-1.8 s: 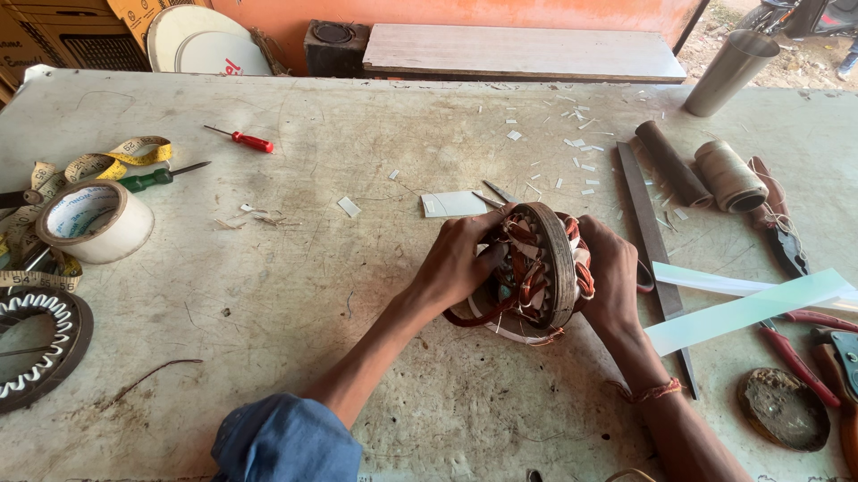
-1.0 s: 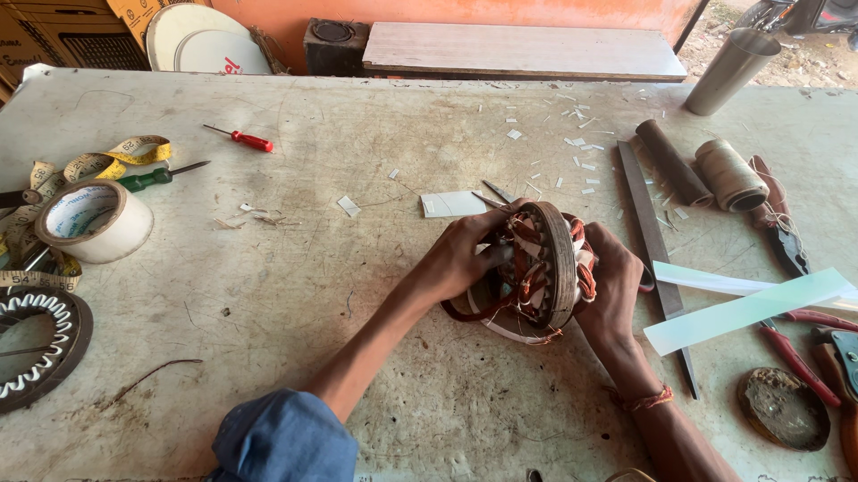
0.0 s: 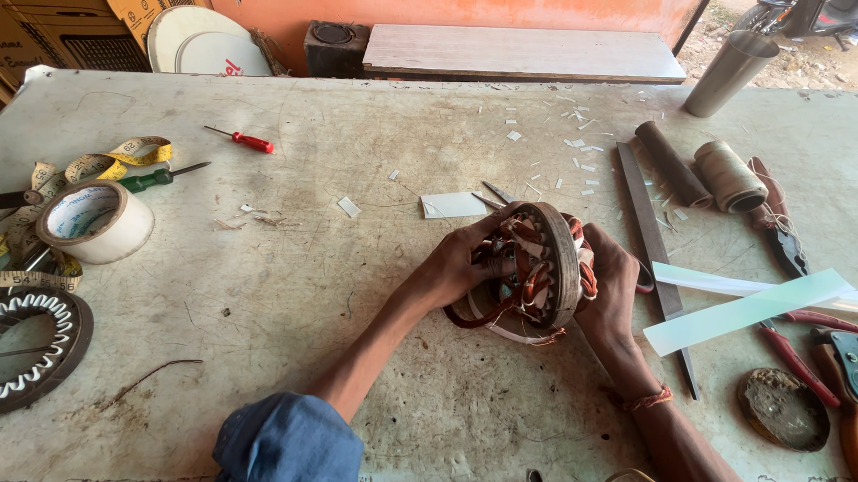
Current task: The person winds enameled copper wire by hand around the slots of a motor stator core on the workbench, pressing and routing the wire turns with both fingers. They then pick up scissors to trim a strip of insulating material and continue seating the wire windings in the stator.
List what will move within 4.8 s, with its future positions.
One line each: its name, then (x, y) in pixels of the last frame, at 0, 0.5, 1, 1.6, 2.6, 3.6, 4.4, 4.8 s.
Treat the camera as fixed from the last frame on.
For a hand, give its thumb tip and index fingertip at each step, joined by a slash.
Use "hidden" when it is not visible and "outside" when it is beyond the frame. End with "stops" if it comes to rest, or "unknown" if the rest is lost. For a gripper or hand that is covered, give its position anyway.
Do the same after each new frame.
loop of copper wire: (476, 309) (475, 306) (476, 307) (465, 271) (461, 269) (453, 255) stops
left hand: (515, 272)/(518, 207) (515, 249)/(528, 203) (514, 252)/(522, 205) (511, 292)/(516, 285) (499, 296)/(477, 279) (504, 279)/(511, 262) (476, 261)/(479, 258) (478, 259)/(492, 258)
right hand: (568, 254)/(570, 254) (556, 263)/(561, 232) (561, 270)/(550, 258) (553, 280)/(551, 261) (553, 286)/(556, 246) (555, 282)/(564, 238) (557, 278)/(558, 240) (555, 284)/(543, 243)

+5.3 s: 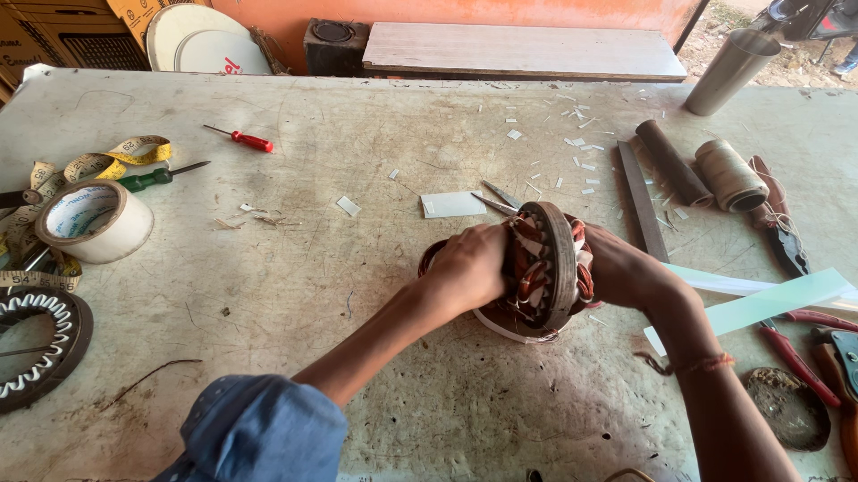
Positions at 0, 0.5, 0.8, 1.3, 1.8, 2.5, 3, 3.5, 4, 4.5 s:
left hand: (481, 256)/(491, 253) (480, 259)/(489, 253) (480, 255)/(480, 257) (481, 259)/(483, 265) (478, 263)/(490, 256) (468, 255)/(465, 272) (495, 256)/(490, 251) (481, 262)/(481, 266) (473, 256)/(478, 267) (479, 262)/(488, 258)
right hand: (556, 269)/(550, 230) (564, 289)/(558, 234) (562, 274)/(549, 227) (557, 285)/(554, 251) (561, 269)/(575, 245) (559, 278)/(550, 235) (558, 276)/(557, 276) (557, 283)/(566, 262) (562, 288)/(548, 235) (559, 285)/(545, 241)

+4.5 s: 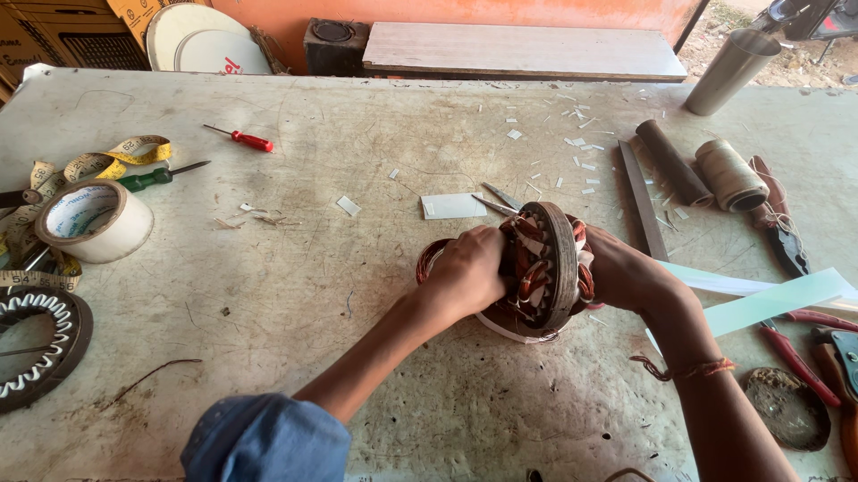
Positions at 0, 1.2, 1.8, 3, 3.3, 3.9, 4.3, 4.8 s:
loop of copper wire: (452, 261) (460, 258) (462, 270) (459, 267) (458, 271) (462, 273) (465, 273) (461, 267)
left hand: (479, 261)/(487, 257) (480, 308)/(506, 286) (464, 325)/(476, 287) (481, 313)/(480, 320) (427, 224)/(430, 234) (459, 284)/(459, 226) (469, 287)/(481, 255) (492, 296)/(483, 285)
right hand: (558, 284)/(544, 240) (561, 323)/(549, 297) (547, 343)/(539, 277) (546, 340)/(540, 279) (548, 337)/(545, 272) stops

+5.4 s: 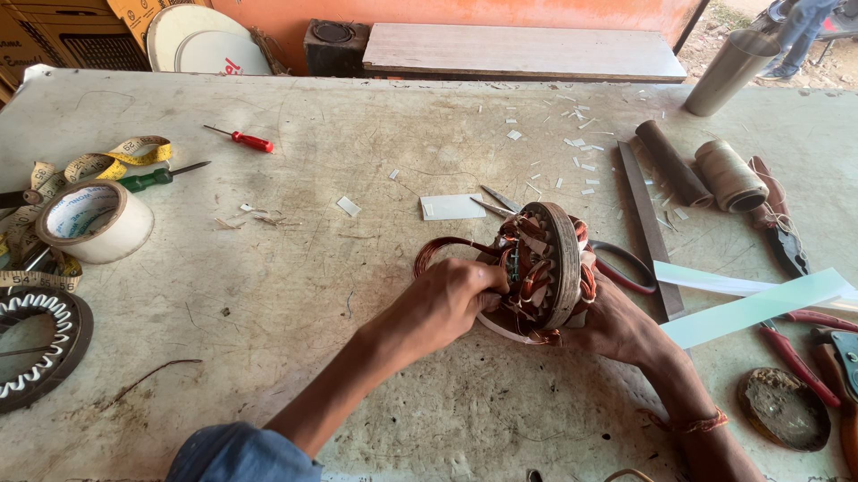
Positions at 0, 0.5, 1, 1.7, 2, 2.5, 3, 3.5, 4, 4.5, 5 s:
loop of copper wire: (457, 264) (457, 260) (481, 273) (487, 264) (481, 272) (483, 274) (498, 271) hidden hidden hidden hidden
left hand: (487, 293)/(499, 295) (497, 290)/(496, 286) (496, 290)/(461, 318) (442, 201)/(492, 225) (483, 225)/(490, 233) (463, 281)/(465, 277) (487, 261)/(479, 259) (496, 264)/(489, 267) (490, 265)/(481, 261) (493, 265)/(480, 253) (472, 272)/(481, 234)
right hand: (550, 343)/(545, 279) (553, 339)/(554, 261) (554, 341)/(545, 273) (557, 342)/(544, 269) (550, 340)/(545, 271) (552, 340)/(548, 270) (550, 342)/(544, 275) (551, 338)/(542, 289) (546, 339)/(540, 278) (546, 331)/(550, 288) (571, 284)/(547, 278)

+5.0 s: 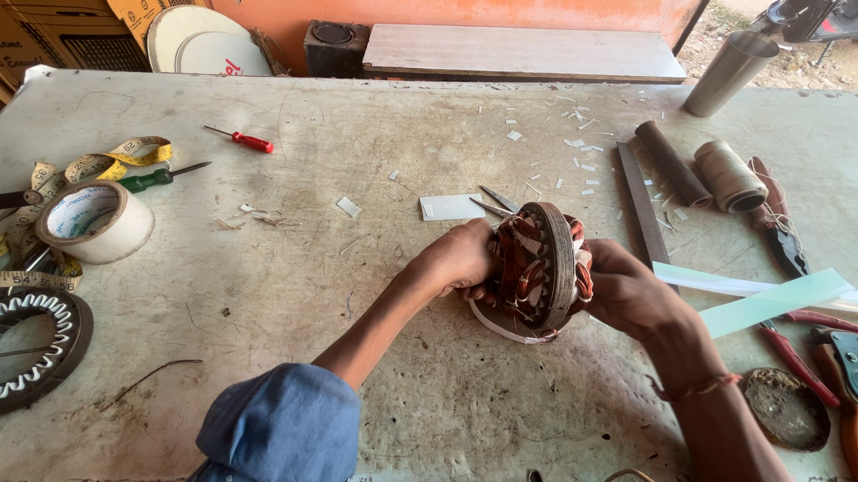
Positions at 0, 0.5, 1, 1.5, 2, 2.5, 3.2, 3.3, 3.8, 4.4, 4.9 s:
left hand: (472, 272)/(480, 234) (477, 265)/(491, 243) (482, 264)/(492, 244) (488, 268)/(489, 246) (505, 262)/(477, 262) (511, 261)/(490, 275) (508, 281)/(511, 278) (491, 269)/(499, 276) (491, 281)/(498, 278) (505, 287)/(507, 277) (521, 279)/(511, 276)
right hand: (570, 284)/(546, 278) (560, 288)/(541, 271) (554, 286)/(531, 265) (555, 271)/(539, 239) (567, 280)/(548, 240) (575, 264)/(564, 255) (574, 256)/(568, 252) (578, 262)/(574, 249) (561, 267)/(549, 257) (556, 298)/(552, 269) (566, 298)/(563, 288)

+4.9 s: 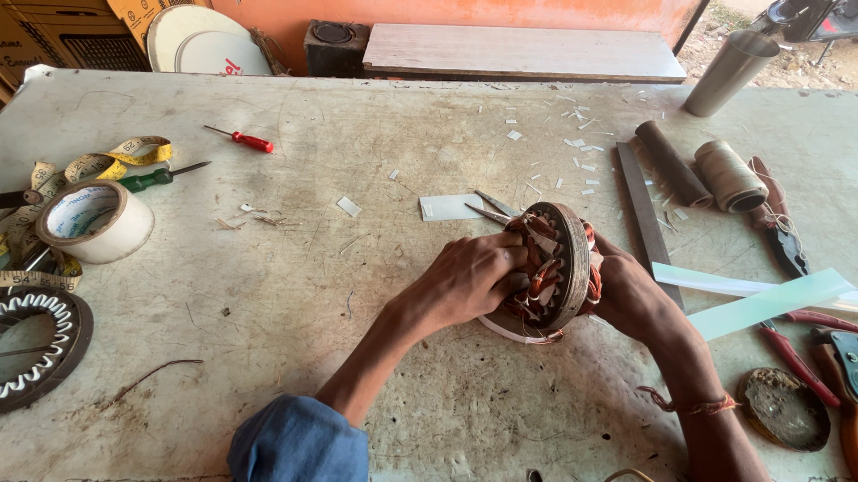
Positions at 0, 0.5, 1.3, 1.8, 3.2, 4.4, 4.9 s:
left hand: (522, 280)/(512, 276) (521, 280)/(524, 275) (487, 287)/(492, 266) (490, 263)/(479, 257) (487, 257)/(484, 257) (485, 258)/(501, 241) (488, 249)/(500, 252)
right hand: (566, 299)/(563, 289) (565, 303)/(559, 278) (564, 283)/(566, 254) (558, 272)/(549, 250) (567, 296)/(555, 245) (564, 298)/(580, 249) (553, 280)/(543, 232)

